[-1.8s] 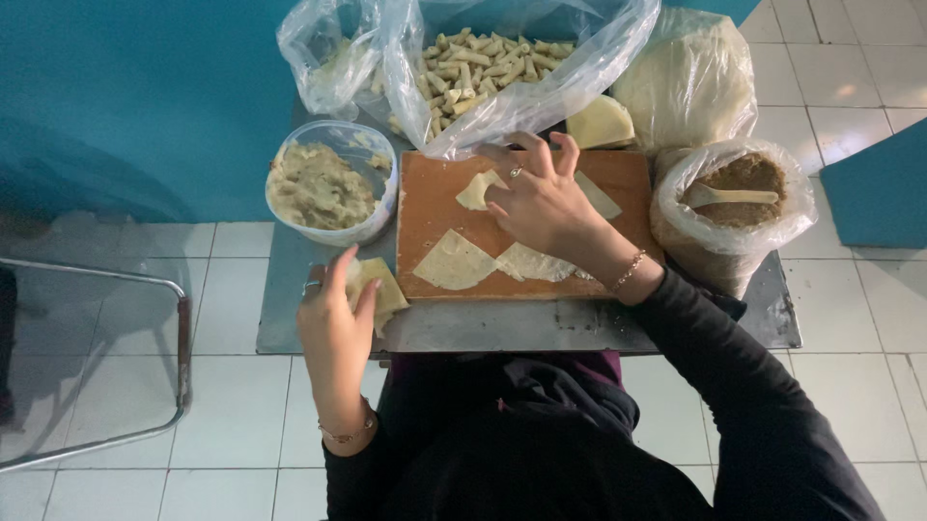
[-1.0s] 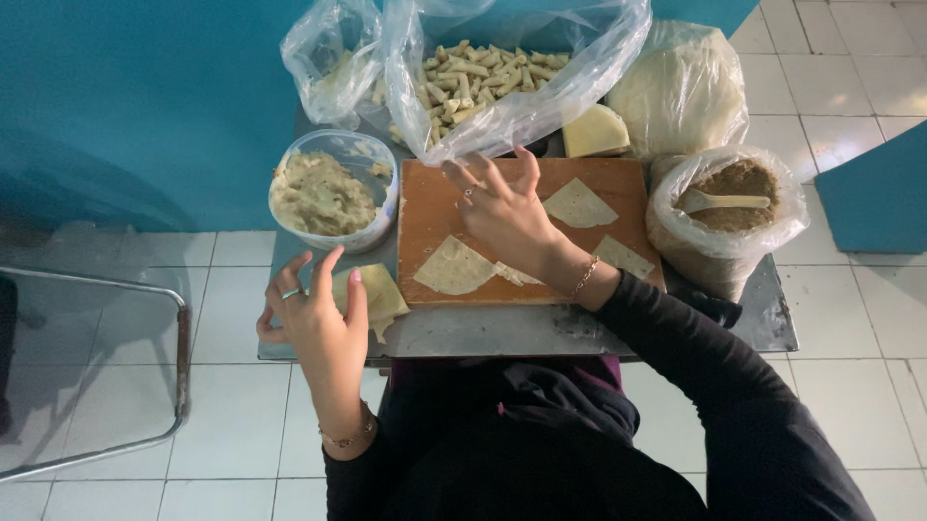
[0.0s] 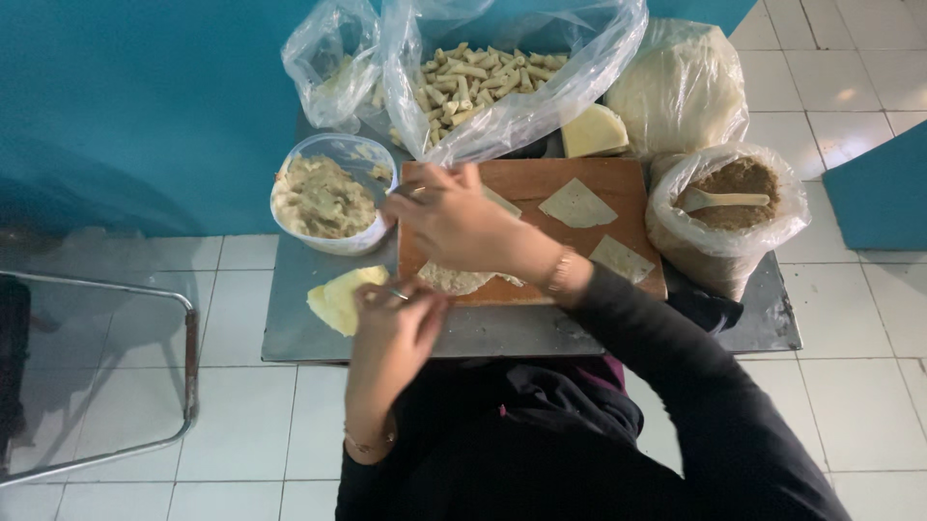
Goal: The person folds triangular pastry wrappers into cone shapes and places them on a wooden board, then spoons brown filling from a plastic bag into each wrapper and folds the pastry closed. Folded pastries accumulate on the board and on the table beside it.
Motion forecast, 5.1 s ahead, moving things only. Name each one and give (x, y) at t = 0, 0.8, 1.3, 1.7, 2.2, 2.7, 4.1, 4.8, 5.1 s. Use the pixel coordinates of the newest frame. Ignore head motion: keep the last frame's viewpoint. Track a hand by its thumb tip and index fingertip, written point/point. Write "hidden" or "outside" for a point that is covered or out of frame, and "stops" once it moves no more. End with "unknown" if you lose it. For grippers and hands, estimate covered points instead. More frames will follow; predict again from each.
triangular pastry wrapper: (498, 204) (488, 208) stops
left hand: (442, 307)/(445, 298) (489, 317)/(490, 300) (485, 249)/(489, 226) (488, 253)/(492, 228) (491, 252)/(494, 226) (488, 253)/(492, 238) (548, 239)/(569, 216) (551, 240)/(563, 221) (547, 249)/(549, 250)
right hand: (419, 233)/(387, 215) (461, 222)/(426, 195) (522, 221)/(501, 192) (522, 215)/(508, 189) (515, 227)/(484, 197) (507, 230)/(484, 207) (612, 204)/(589, 165) (618, 221)/(593, 190) (599, 237)/(578, 210)

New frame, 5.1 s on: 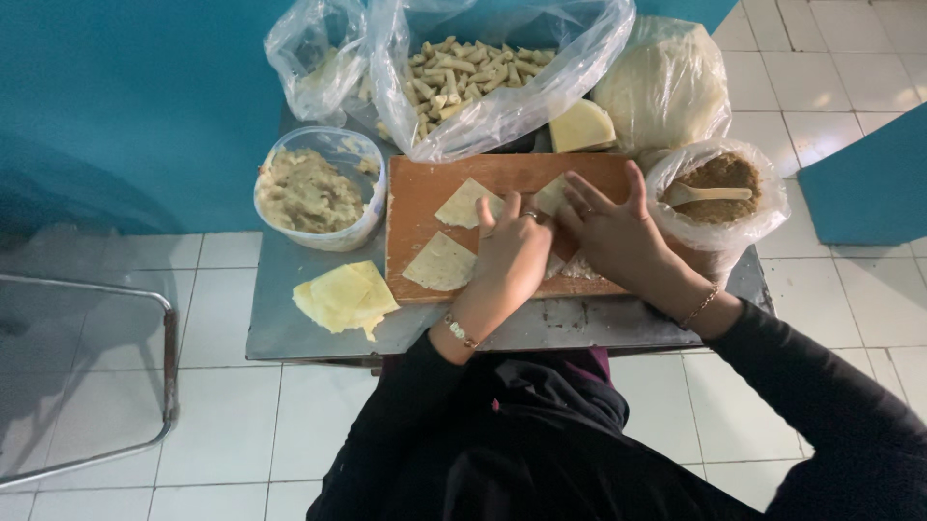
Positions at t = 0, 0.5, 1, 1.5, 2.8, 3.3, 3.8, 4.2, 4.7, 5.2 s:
left hand: (535, 245)/(537, 246) (485, 260)/(491, 232) (444, 275)/(450, 249) (438, 279)/(443, 255) (428, 283)/(427, 238) (431, 281)/(429, 237) (430, 281)/(429, 238) (434, 282)/(435, 242) (427, 283)/(429, 246) (423, 281)/(422, 245)
right hand: (586, 232)/(565, 206) (593, 191)/(577, 175) (599, 204)/(577, 165) (605, 223)/(583, 186) (611, 211)/(588, 173) (601, 227)/(571, 190) (600, 232)/(570, 207) (609, 247)/(582, 234) (731, 299)/(779, 271) (696, 276)/(757, 255)

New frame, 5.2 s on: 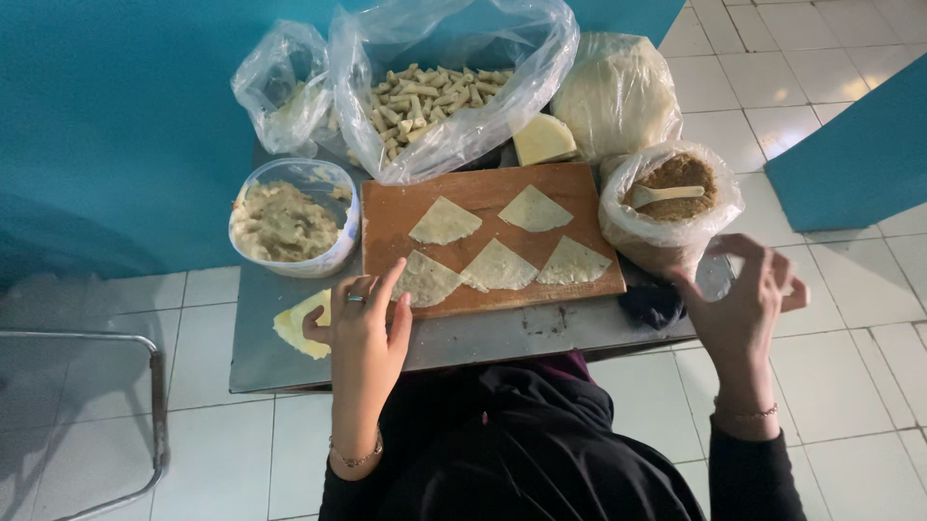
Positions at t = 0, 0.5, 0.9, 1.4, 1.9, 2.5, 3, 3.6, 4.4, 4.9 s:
small pale plastic spoon: (665, 192) (665, 192) (665, 192) (665, 187) (687, 188) (627, 184) (537, 228) (530, 235) (527, 238) (476, 243)
left hand: (405, 300)/(402, 265) (402, 297)/(396, 260) (409, 294)/(405, 259) (405, 302)/(418, 291) (403, 301)/(417, 291) (407, 301)/(418, 289) (462, 287)/(471, 268) (479, 292)/(492, 258) (478, 296)/(494, 269) (406, 284)/(406, 274)
right hand: (670, 272)/(724, 247) (734, 292)/(759, 287) (776, 268)/(803, 266) (688, 184)/(697, 188) (732, 189)/(731, 190) (684, 170)/(674, 171) (577, 211)/(577, 208) (563, 220)/(565, 214) (567, 222)/(569, 214) (512, 226)/(516, 226)

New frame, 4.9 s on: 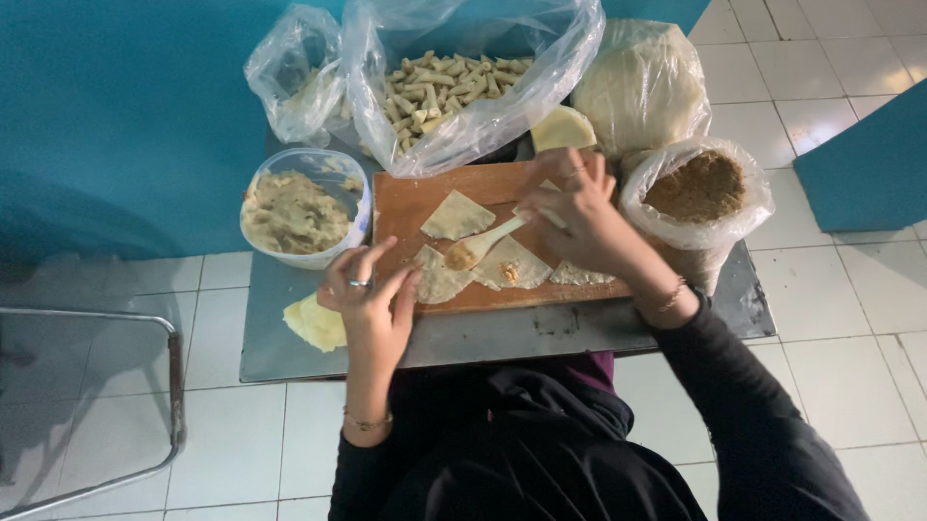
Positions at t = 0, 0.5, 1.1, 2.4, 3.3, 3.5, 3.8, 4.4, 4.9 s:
small pale plastic spoon: (488, 239) (465, 255) (465, 256) (487, 196) (489, 194) (495, 190) (564, 201) (627, 251) (620, 253)
left hand: (417, 277)/(417, 267) (427, 290)/(426, 279) (424, 290)/(430, 278) (429, 231)/(457, 208) (432, 242)/(454, 217) (433, 241)/(458, 213) (466, 239)/(458, 240) (558, 295)/(587, 261) (557, 284)/(595, 260)
right hand: (526, 221)/(530, 221) (498, 237)/(500, 234) (501, 235)/(504, 233) (524, 190)/(524, 182) (528, 185)/(530, 182) (535, 179)/(538, 177) (612, 199)/(614, 190) (681, 253)/(679, 245) (675, 256)/(672, 250)

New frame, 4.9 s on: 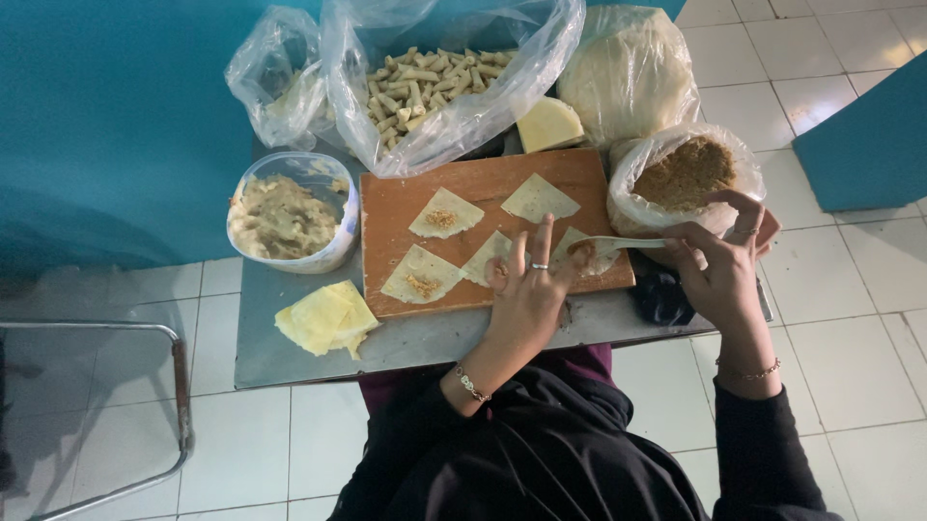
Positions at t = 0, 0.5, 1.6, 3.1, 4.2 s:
small pale plastic spoon: (616, 243) (616, 242) (617, 242) (572, 197) (566, 200)
left hand: (553, 276)/(590, 251) (549, 289)/(582, 261) (549, 300)/(569, 266) (502, 262)/(502, 256) (500, 263)/(499, 255)
right hand: (671, 243)/(667, 238) (671, 243)/(668, 236) (670, 246)/(667, 240) (617, 219)/(613, 211) (613, 230)/(610, 217)

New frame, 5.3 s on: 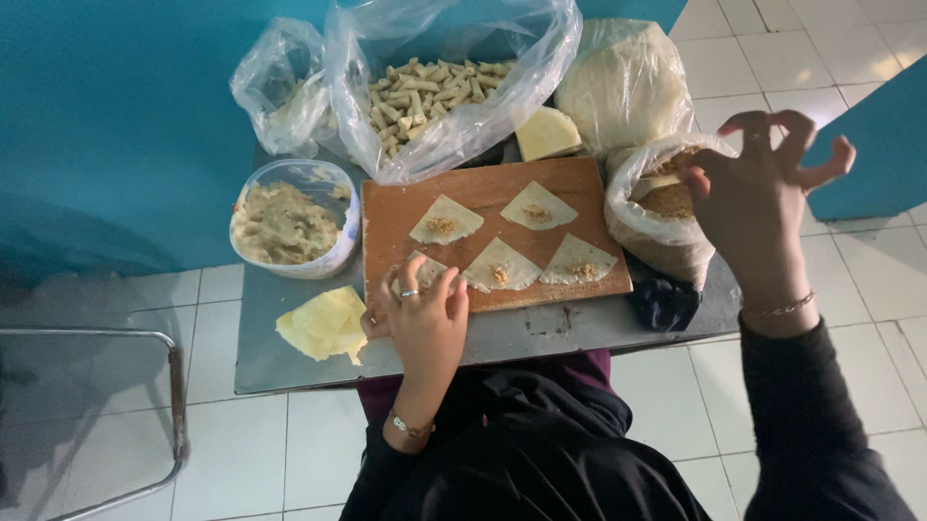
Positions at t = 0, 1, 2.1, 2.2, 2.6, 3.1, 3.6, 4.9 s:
left hand: (461, 286)/(455, 275) (480, 269)/(475, 264) (499, 280)/(497, 271) (504, 284)/(497, 275) (497, 300)/(499, 277) (497, 281)/(493, 273) (498, 275)/(488, 271) (491, 275)/(487, 269)
right hand: (692, 189)/(704, 183) (526, 277)/(531, 260) (524, 274)/(515, 241) (526, 277)/(515, 241) (520, 289)/(504, 252) (520, 281)/(507, 262) (509, 276)/(506, 264) (511, 277)/(505, 261)

